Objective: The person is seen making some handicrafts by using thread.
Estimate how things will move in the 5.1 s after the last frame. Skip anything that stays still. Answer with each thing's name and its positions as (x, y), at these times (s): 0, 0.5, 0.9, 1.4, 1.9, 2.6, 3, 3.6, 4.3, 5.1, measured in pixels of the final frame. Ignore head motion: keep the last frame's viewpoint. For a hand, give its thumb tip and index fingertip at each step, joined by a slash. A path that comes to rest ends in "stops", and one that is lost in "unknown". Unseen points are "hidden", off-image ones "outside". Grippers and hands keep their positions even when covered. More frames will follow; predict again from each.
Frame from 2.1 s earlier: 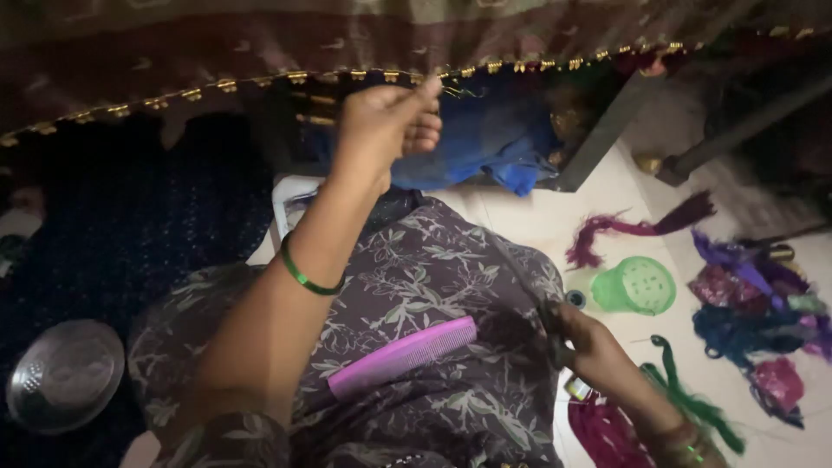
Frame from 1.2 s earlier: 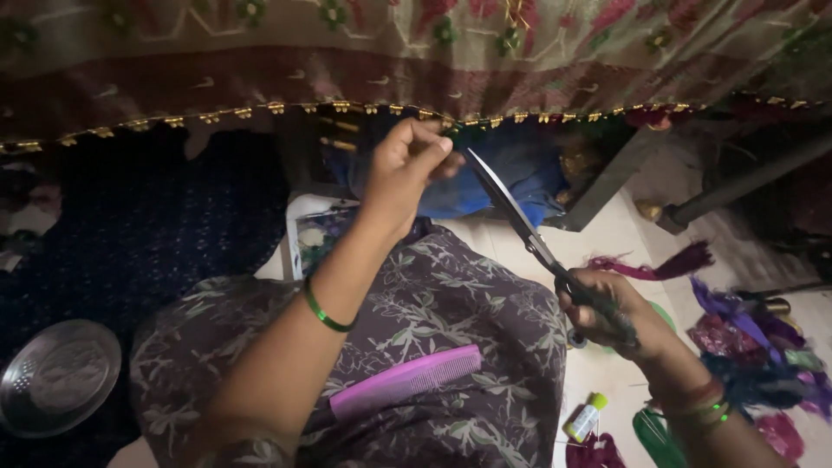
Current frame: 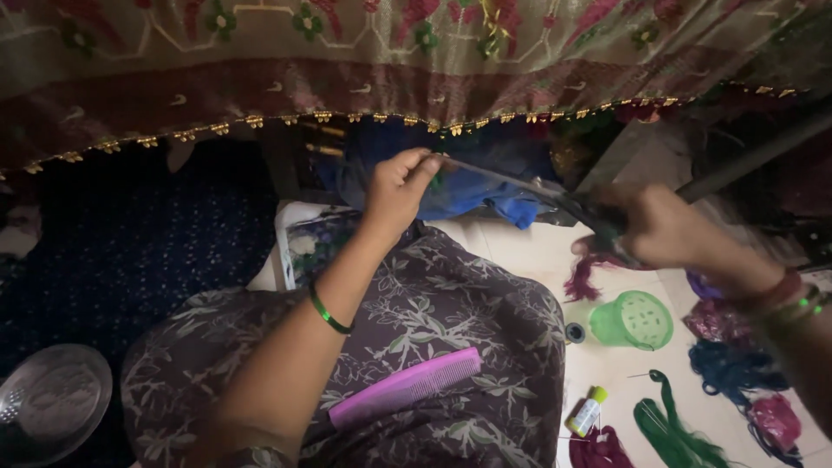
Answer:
black-handled scissors: (562, 199) (524, 168) (533, 252) (469, 401) (487, 395) stops
maroon thread bundle: hidden hidden hidden hidden hidden (604, 432) (630, 407) (596, 301) (540, 264) (582, 228)
embroidered saree with beaded border: (419, 62) (417, 63) (417, 62) (426, 63) hidden hidden hidden hidden (300, 119) (300, 119)
green thread tuft: (435, 182) (436, 173) (386, 228) hidden hidden hidden hidden hidden hidden hidden
left hand: (438, 162)/(443, 160) (433, 163)/(440, 162) (394, 206)/(393, 194) (441, 125)/(445, 132) (474, 135)/(472, 114) (357, 226)/(364, 223) (398, 248)/(404, 251) (426, 348)/(430, 341) (571, 237)/(570, 217) (599, 197)/(596, 186)
right hand: (579, 251)/(586, 213) (567, 210)/(557, 181) (561, 290)/(552, 258) (513, 419)/(487, 395) (694, 361)/(691, 355) (560, 428)/(563, 414) (656, 386)/(662, 383) (699, 266)/(678, 253) (593, 216)/(605, 211) (653, 161)/(656, 158)

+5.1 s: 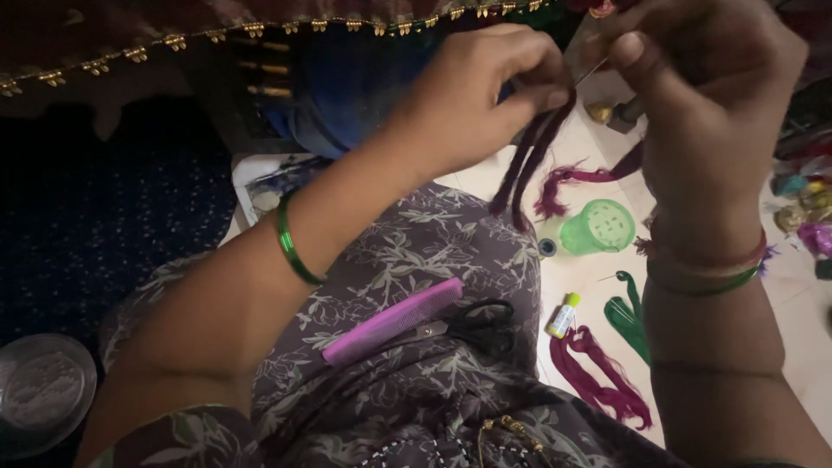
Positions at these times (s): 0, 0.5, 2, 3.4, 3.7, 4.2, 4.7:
pink comb: (393, 321) (393, 321) (547, 209) (554, 217) (405, 319) stops
maroon thread bundle: (539, 137) (542, 153) (469, 252) (414, 254) (448, 223) (584, 148) (517, 131)
embroidered saree with beaded border: (169, 18) (169, 18) (169, 18) (169, 18) (169, 18) (169, 18) outside
left hand: (557, 100)/(553, 87) (516, 130)/(531, 120) (405, 282)/(412, 288) (325, 264)/(331, 260) (424, 224)/(431, 224) (487, 194)/(482, 197) (489, 66)/(484, 65)
right hand: (615, 41)/(618, 36) (575, 87)/(577, 80) (541, 243)/(546, 232) (560, 261)/(565, 246) (470, 255)/(458, 215) (813, 35)/(810, 42) (518, 103)/(511, 106)

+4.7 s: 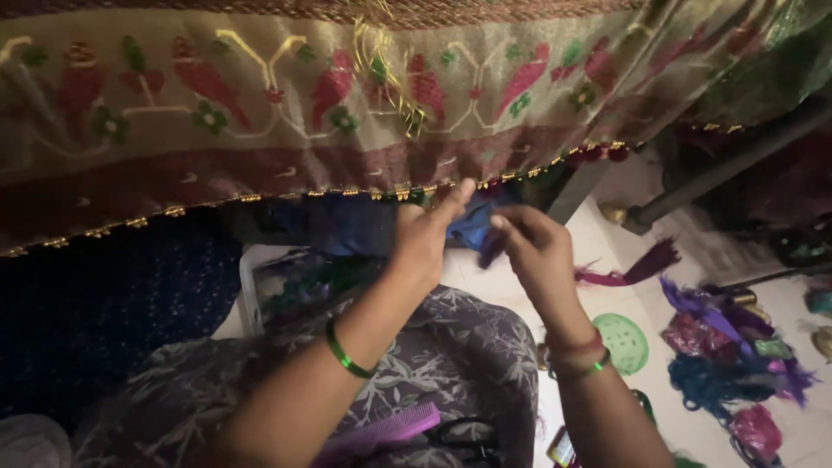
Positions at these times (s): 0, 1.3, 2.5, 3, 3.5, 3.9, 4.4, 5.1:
maroon thread bundle: (494, 244) (500, 161) (545, 127) (630, 226) (461, 231) (455, 229) (462, 242) hidden
embroidered saree with beaded border: (390, 117) (381, 125) (374, 116) (398, 126) (370, 113) (373, 111) (353, 118) hidden
left hand: (466, 189)/(465, 185) (474, 212)/(469, 188) (454, 181)/(480, 183) (482, 227)/(475, 234) (462, 219)/(478, 224) (448, 237)/(452, 241) (455, 189)/(454, 213) (397, 284)/(406, 281)
right hand: (493, 221)/(489, 221) (490, 207)/(495, 195) unknown

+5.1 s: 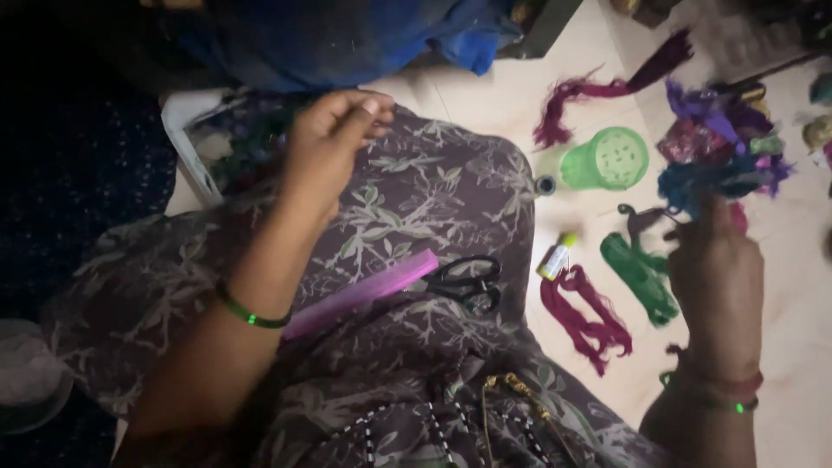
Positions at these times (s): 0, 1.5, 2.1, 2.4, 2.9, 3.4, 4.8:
pink comb: (364, 294) (497, 187) (544, 146) (525, 196) (432, 295) (408, 207) (408, 207)
maroon thread bundle: (585, 312) (435, 198) (439, 220) (429, 227) (348, 214) (555, 108) outside
left hand: (376, 104)/(387, 101) (375, 258)/(385, 260) (361, 269)/(370, 269) (351, 269)/(360, 271) (336, 196)/(340, 189) (487, 165)/(472, 167) (500, 27)/outside
right hand: (673, 225)/(676, 200) (502, 211)/(497, 186) (532, 177)/(535, 161) (508, 209)/(505, 185) (454, 249)/(442, 200) outside (513, 41)/outside

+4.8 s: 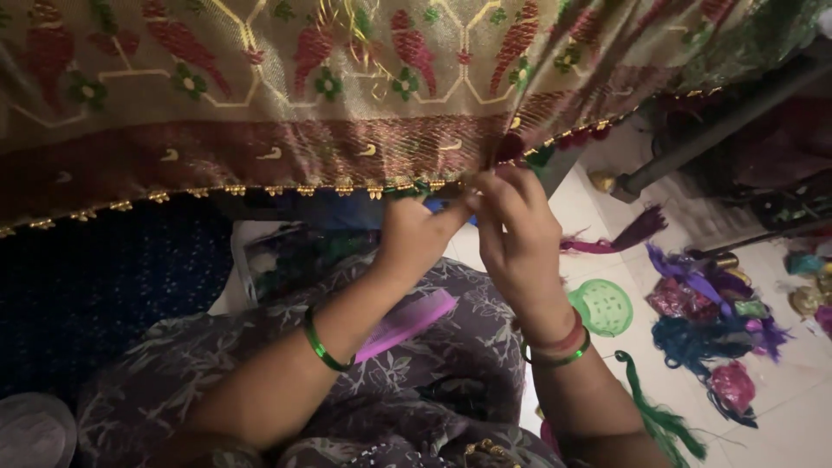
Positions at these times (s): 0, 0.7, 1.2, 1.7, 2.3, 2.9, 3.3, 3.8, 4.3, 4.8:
maroon thread bundle: (510, 149) (465, 207) (529, 92) (558, 202) (462, 201) (469, 209) (448, 203) (484, 220) (467, 198) (470, 222)
embroidered saree with beaded border: (383, 94) (381, 81) (385, 81) (390, 79) (380, 79) (387, 71) (389, 77) (380, 72) (394, 77) (400, 79)
thin gold thread: hidden hidden hidden hidden hidden hidden hidden (409, 30) (409, 30) (485, 172)
left hand: (475, 195)/(470, 175) (454, 156)/(477, 167) (449, 151)/(470, 154) (462, 180)/(461, 187) (462, 184)/(480, 190) (475, 163)/(484, 174) (459, 208)/(448, 194) (486, 164)/(485, 185) (479, 167)/(477, 166) (489, 171)/(493, 183)
right hand: (481, 203)/(482, 178) (511, 136)/(516, 129) unknown

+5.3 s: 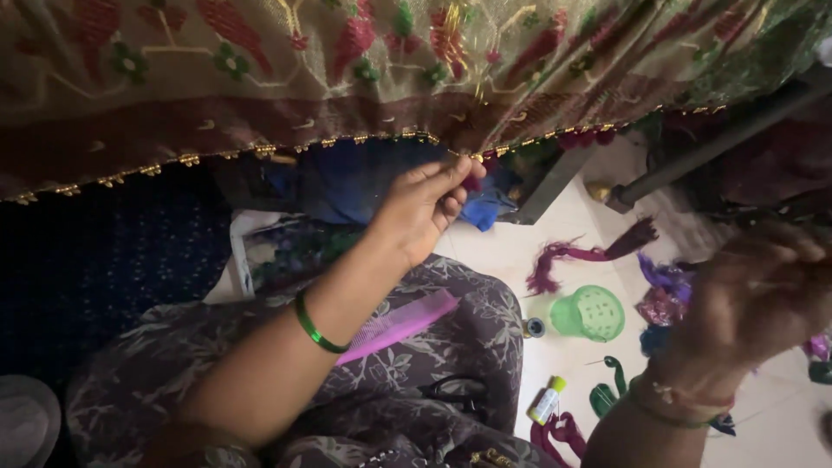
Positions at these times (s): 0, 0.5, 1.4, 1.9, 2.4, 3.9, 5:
maroon thread bundle: (464, 190) (461, 254) (459, 246) (451, 235) (452, 243) (452, 239) (442, 193)
thin gold thread: (501, 166) (473, 190) (497, 209) (507, 224) (507, 225) (510, 195) (443, 185)
left hand: (463, 162)/(475, 172) (482, 198)/(487, 197) (490, 186)/(491, 193) (481, 181)/(489, 190) (479, 181)/(488, 189) (486, 196)/(485, 202) (461, 187)/(461, 182)
right hand: outside/(820, 289) (470, 243)/(457, 200) (503, 252)/(508, 236) (539, 290)/(539, 279) (545, 275)/(540, 258) (546, 205)/(551, 193) (470, 168)/(466, 141)

